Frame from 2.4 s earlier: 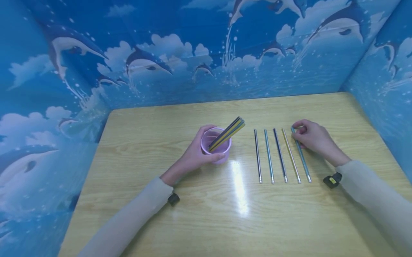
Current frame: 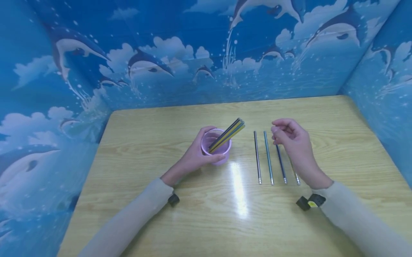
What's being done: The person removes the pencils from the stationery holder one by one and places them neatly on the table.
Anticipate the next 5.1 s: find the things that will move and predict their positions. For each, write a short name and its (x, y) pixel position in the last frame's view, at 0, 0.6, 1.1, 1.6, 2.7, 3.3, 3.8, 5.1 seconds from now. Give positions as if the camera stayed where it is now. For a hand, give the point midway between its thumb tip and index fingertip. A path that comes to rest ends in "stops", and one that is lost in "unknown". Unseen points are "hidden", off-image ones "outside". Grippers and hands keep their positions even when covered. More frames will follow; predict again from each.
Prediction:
yellow pencil: hidden (227, 139) (227, 139) (234, 134) (280, 130) (293, 143) (304, 148) (308, 155)
right hand: (272, 126) (244, 130) (238, 131) (250, 123) (296, 106) (299, 116) (303, 122) (301, 132)

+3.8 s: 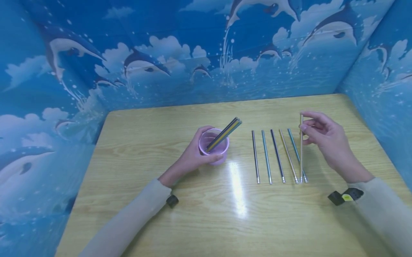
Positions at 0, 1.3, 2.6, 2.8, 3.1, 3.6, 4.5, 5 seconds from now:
yellow pencil: (301, 148) (306, 155) stops
teal pencil: hidden hidden hidden hidden hidden (225, 137) (233, 131) (247, 123)
right hand: (300, 121) (299, 131) (299, 120) (288, 118) (266, 120) (242, 124) (247, 122) (264, 108)

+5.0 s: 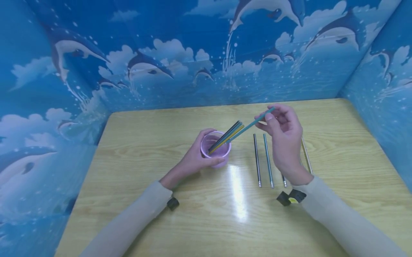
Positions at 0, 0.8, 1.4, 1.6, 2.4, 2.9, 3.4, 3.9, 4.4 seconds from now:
teal pencil: (250, 126) (281, 132) (307, 145) (312, 146) (323, 157) (319, 158) (319, 160) (322, 166) (322, 166)
right hand: (267, 111) (294, 105) (312, 115) (316, 117) (312, 131) (309, 134) (310, 133) (315, 128) (299, 122)

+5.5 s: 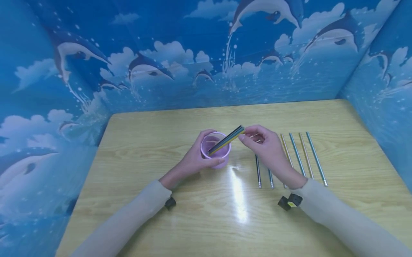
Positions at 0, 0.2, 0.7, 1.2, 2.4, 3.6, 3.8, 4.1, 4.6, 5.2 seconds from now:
yellow pencil: (228, 142) (228, 142) (233, 139) (256, 127) (311, 142) (329, 160) (329, 161) (327, 160) stops
right hand: (241, 135) (240, 135) (251, 128) (273, 113) (326, 116) (320, 133) (318, 136) (318, 135) (317, 134) (322, 130)

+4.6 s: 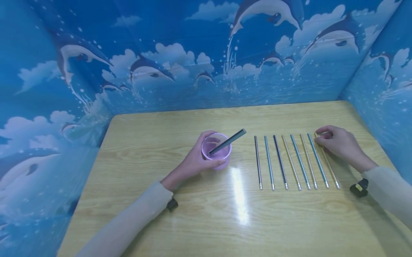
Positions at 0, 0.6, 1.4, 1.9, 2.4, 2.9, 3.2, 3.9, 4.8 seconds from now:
teal pencil: (229, 143) (229, 143) (229, 143) (229, 143) (228, 143) (233, 139) (241, 136) (273, 127) (314, 145)
right hand: (318, 135) (323, 131) (295, 127) (262, 131) (238, 138) (245, 133) (256, 127) (293, 109) (326, 117)

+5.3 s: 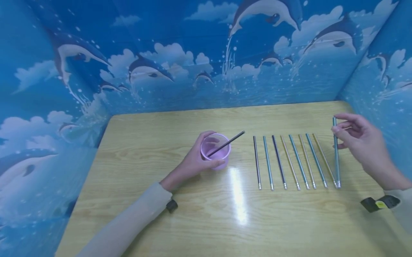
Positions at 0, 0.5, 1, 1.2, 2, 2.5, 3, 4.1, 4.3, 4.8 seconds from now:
teal pencil: (337, 151) (340, 157) (336, 159) (335, 159) stops
right hand: (333, 122) (328, 130) (323, 135) (322, 135) (324, 134) (329, 128) (326, 122) (257, 131) (247, 134) (240, 134)

